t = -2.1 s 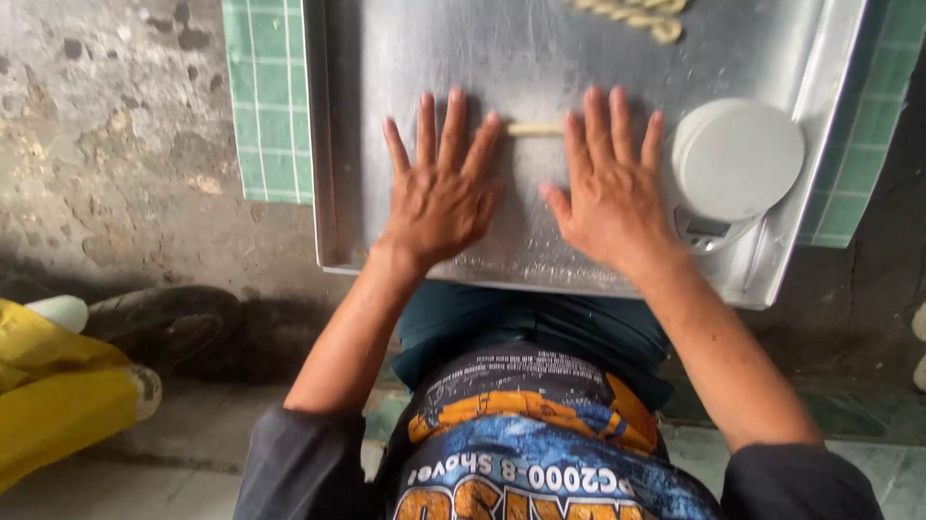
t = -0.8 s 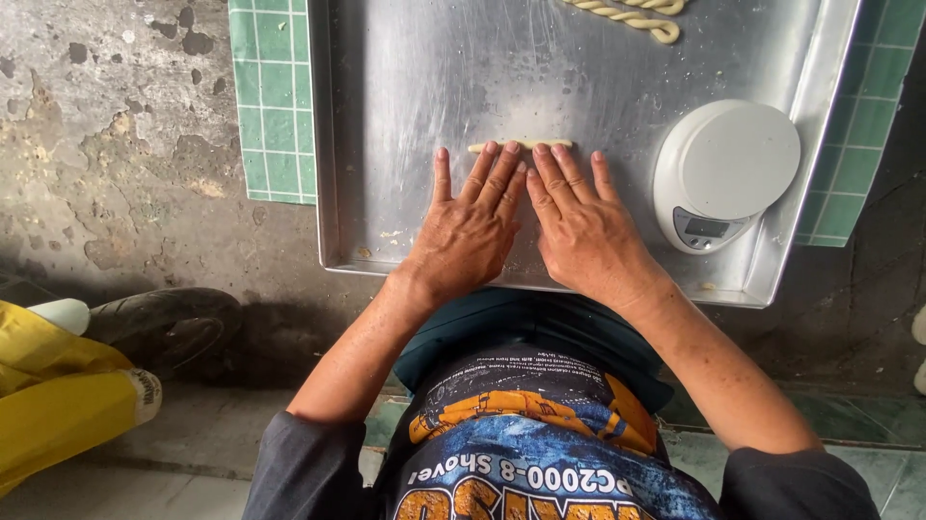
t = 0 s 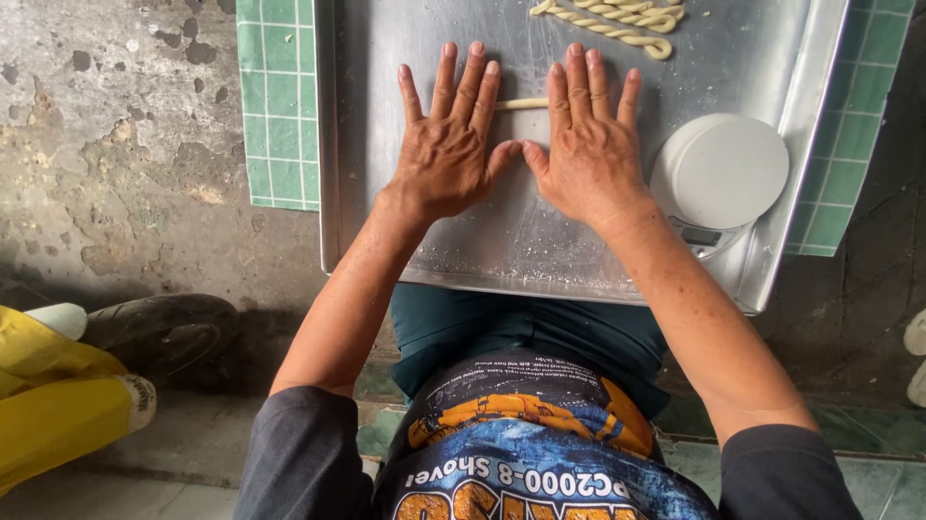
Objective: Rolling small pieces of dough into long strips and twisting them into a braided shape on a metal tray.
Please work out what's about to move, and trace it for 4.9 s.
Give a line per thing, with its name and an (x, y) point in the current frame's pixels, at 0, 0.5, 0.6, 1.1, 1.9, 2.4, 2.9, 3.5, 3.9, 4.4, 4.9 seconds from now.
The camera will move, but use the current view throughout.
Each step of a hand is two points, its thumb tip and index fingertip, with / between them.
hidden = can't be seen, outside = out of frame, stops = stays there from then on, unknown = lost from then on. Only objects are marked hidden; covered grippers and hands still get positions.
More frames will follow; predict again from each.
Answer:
pale dough strip: (524, 104) (520, 167) (519, 174) (521, 154) (517, 126) (520, 97) (520, 69) (522, 136) (527, 165) (533, 164) (537, 130)
left hand: (522, 143)/(495, 64) (517, 264)/(505, 193) (528, 279)/(517, 213) (521, 231)/(519, 169) (528, 211)/(520, 145) (520, 148)/(499, 76) (516, 130)/(491, 60) (459, 132)/(465, 134) (506, 230)/(520, 196) (513, 221)/(529, 171) (526, 160)/(533, 101)
right hand: (521, 143)/(557, 65) (528, 267)/(541, 194) (526, 271)/(530, 205) (523, 227)/(526, 161) (524, 201)/(528, 137) (521, 141)/(554, 69) (513, 127)/(547, 51) (574, 134)/(565, 124) (551, 217)/(550, 183) (521, 244)/(528, 194) (520, 185)/(560, 111)

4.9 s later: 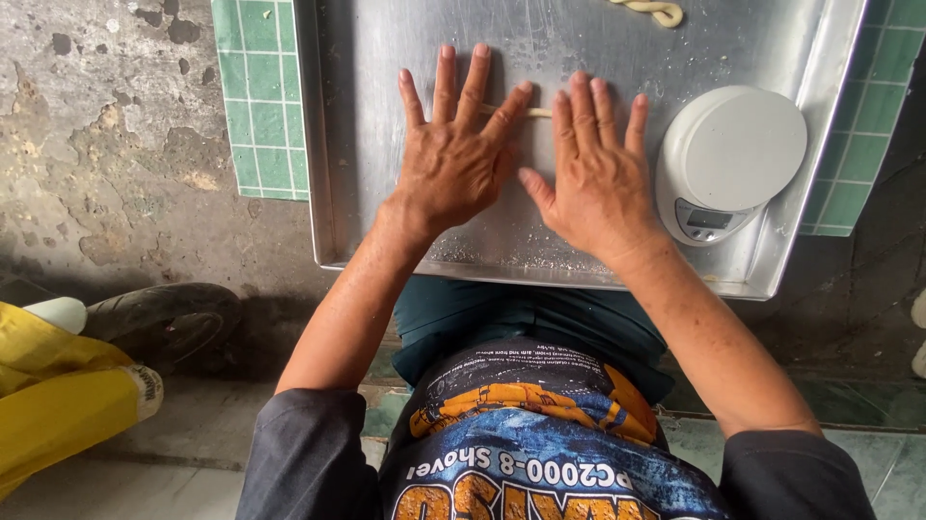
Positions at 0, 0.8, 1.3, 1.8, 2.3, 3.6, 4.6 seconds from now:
pale dough strip: (535, 111) (534, 86) (522, 155) (518, 157) (520, 149) (524, 107) (520, 61)
left hand: (524, 143)/(531, 79) (475, 94)/(488, 37) (461, 153)/(449, 162) (503, 237)/(494, 187) (504, 229)/(492, 168) (501, 196)/(481, 124) (484, 128)/(464, 58)
right hand: (518, 171)/(560, 89) (571, 116)/(583, 58) (581, 156)/(572, 144) (520, 229)/(520, 186) (532, 224)/(545, 165) (534, 193)/(571, 107) (547, 120)/(575, 46)

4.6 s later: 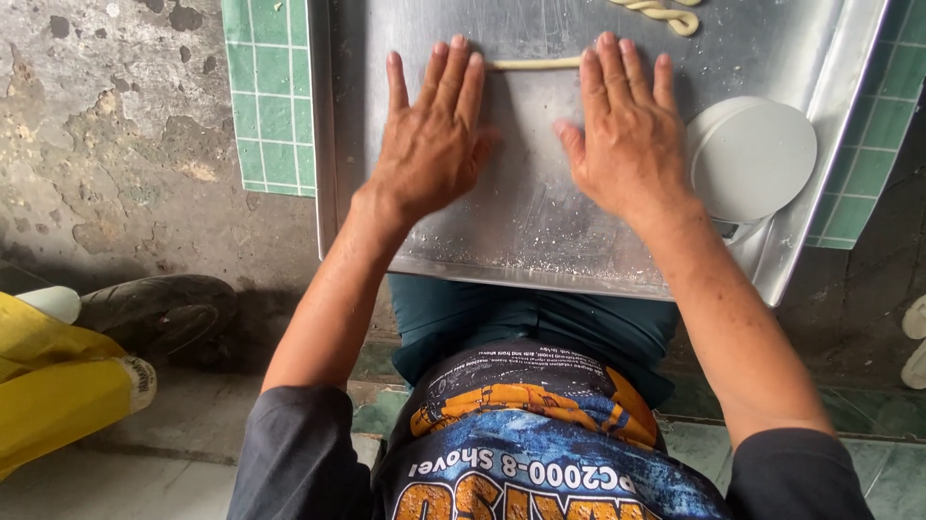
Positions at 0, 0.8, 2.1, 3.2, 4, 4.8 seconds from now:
pale dough strip: (534, 64) (534, 155) (532, 135) (534, 97) (534, 74) (534, 161)
left hand: (496, 130)/(478, 58) (476, 201)/(475, 151) (503, 227)/(488, 158) (499, 174)/(478, 100) (443, 115)/(467, 60) (482, 219)/(487, 173)
right hand: (558, 124)/(590, 50) (589, 185)/(592, 156) (540, 214)/(575, 141) (553, 159)/(599, 75) (594, 100)/(602, 54) (574, 208)/(588, 175)

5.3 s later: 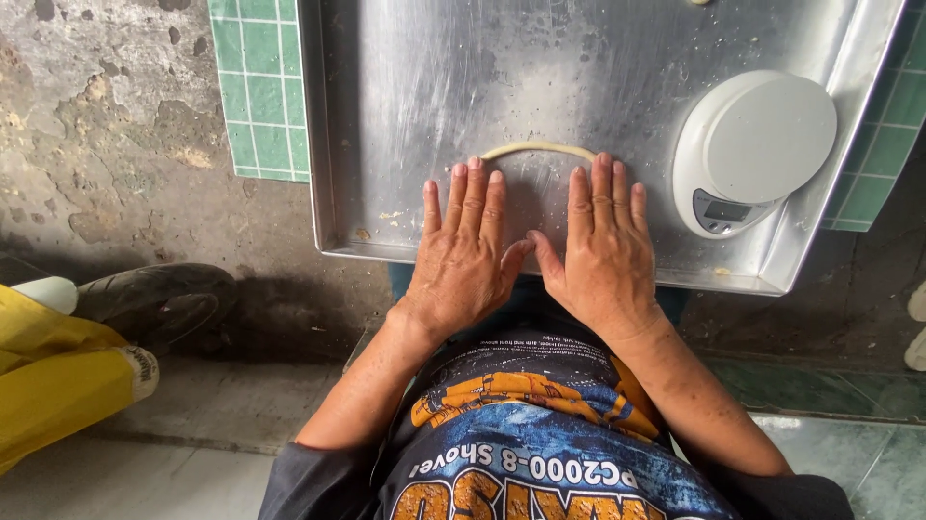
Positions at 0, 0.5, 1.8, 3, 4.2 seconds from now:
pale dough strip: (532, 144) (532, 142) (536, 116) (539, 78) (542, 30)
left hand: (531, 246)/(497, 176) (527, 241)/(491, 167) (511, 214)/(477, 141) (509, 159)/(479, 79) (495, 86)/(472, 9)
right hand: (534, 233)/(579, 168) (535, 234)/(581, 164) (549, 192)/(615, 115) (549, 147)/(613, 62) (586, 79)/outside

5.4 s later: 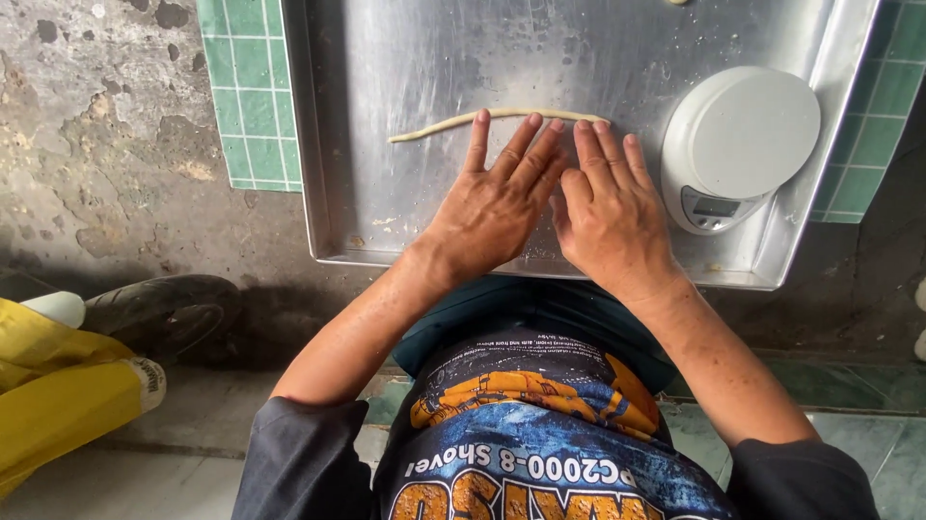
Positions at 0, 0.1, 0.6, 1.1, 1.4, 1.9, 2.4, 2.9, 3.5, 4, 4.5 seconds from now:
pale dough strip: (501, 113) (501, 114) (510, 99) (511, 87) (512, 86) (518, 85) (523, 85) (524, 80) (523, 58) (509, 63) (508, 49)
left hand: (536, 199)/(562, 155) (534, 193)/(567, 143) (541, 154)/(572, 99) (541, 138)/(566, 81) (524, 145)/(561, 90) (572, 147)/(620, 101) (571, 129)/(619, 78) (575, 121)/(624, 58) (570, 108)/(627, 27) (508, 136)/(556, 60) (497, 110)/(547, 32)
right hand: (558, 194)/(571, 174) (557, 196)/(572, 177) (571, 174)/(594, 159) (568, 169)/(596, 154) (576, 171)/(598, 150) (586, 163)/(611, 141) (574, 152)/(613, 124) (575, 136)/(618, 87) (584, 127)/(626, 107) (542, 157)/(558, 98) (542, 137)/(570, 108)

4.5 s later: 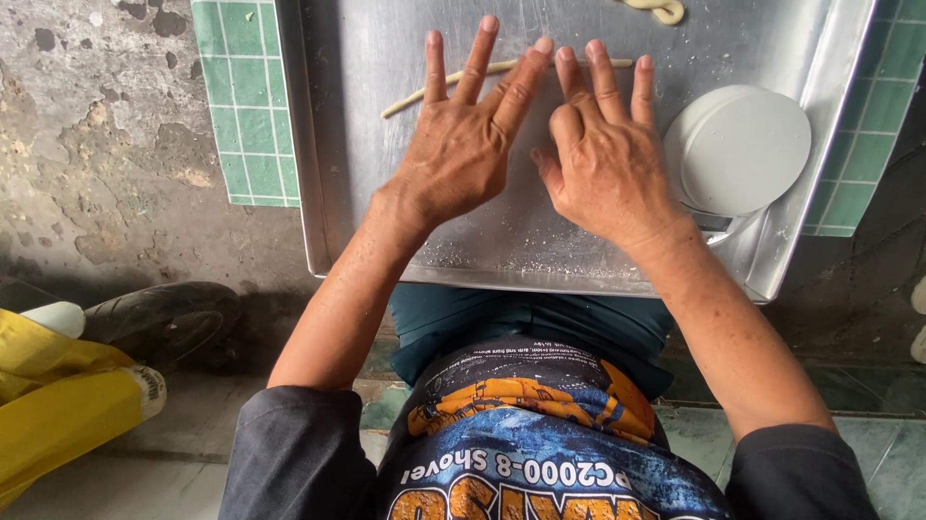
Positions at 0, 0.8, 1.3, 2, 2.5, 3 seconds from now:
pale dough strip: (503, 65) (500, 33) (500, 40) (524, 120) (508, 130) (508, 130)
left hand: (494, 125)/(542, 51) (505, 81)/outside (416, 70)/(432, 23) (429, 159)/(437, 119) (476, 219)/(461, 160) (493, 225)/(489, 166)
right hand: (538, 151)/(566, 122) (536, 107)/(569, 81) (587, 35)/(583, 39) (613, 119)/(614, 112) (545, 214)/(560, 160) (511, 227)/(512, 190)

